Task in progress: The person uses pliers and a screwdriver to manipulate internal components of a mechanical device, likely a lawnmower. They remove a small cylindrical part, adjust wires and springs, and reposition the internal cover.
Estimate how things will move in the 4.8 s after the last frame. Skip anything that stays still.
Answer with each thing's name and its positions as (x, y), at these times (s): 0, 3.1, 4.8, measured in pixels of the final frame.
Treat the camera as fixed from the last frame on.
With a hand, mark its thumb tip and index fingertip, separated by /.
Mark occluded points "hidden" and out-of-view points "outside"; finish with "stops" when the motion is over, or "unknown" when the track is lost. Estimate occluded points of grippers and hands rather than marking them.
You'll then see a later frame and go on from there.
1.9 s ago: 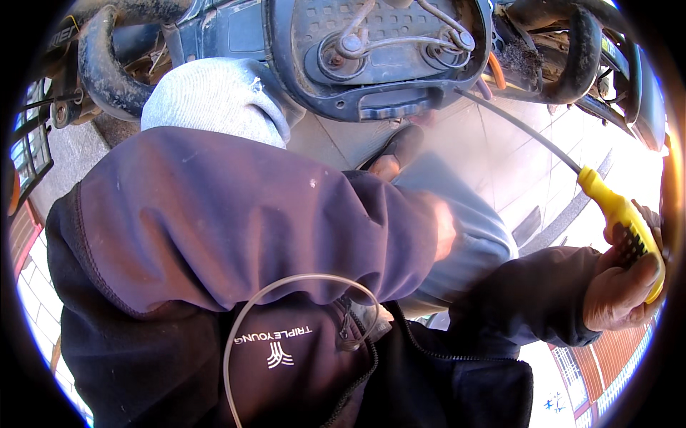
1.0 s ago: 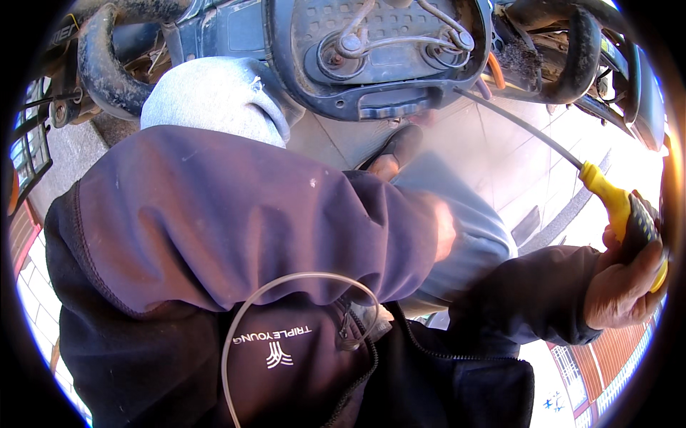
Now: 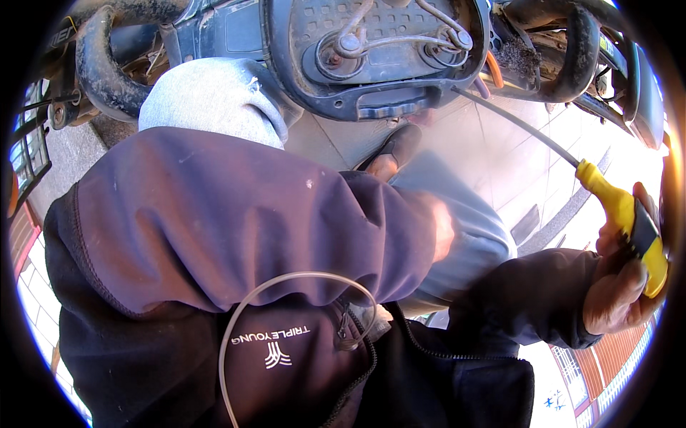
right hand: (641, 252)/(650, 201) (650, 231)/(660, 194) unknown

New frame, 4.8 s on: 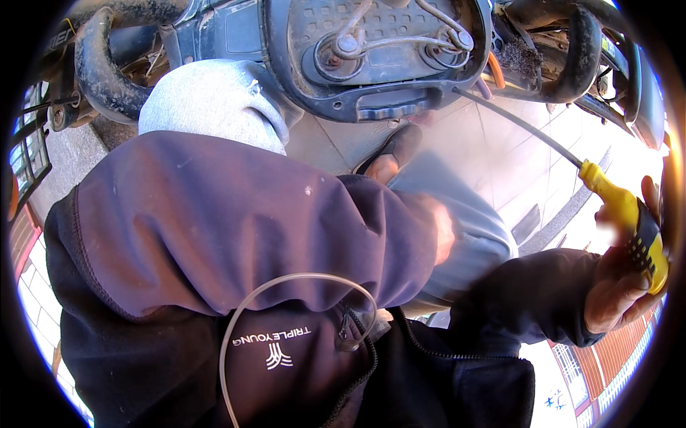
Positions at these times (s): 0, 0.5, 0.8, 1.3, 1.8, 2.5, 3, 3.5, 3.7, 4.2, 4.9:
yellow and black screwdriver: (605, 187) (601, 184) (610, 176) (608, 180) (610, 177) (602, 188) (610, 169) (606, 180) (604, 176) (605, 181) (610, 183)

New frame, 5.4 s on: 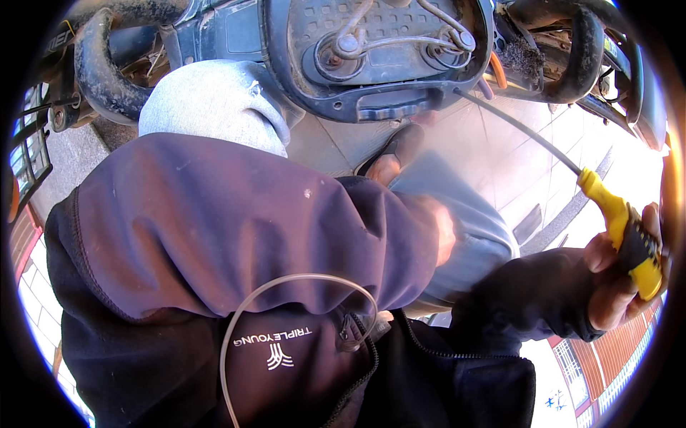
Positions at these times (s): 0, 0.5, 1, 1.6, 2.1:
yellow and black screwdriver: (601, 196) (607, 179) (603, 191) (604, 181) (605, 188)

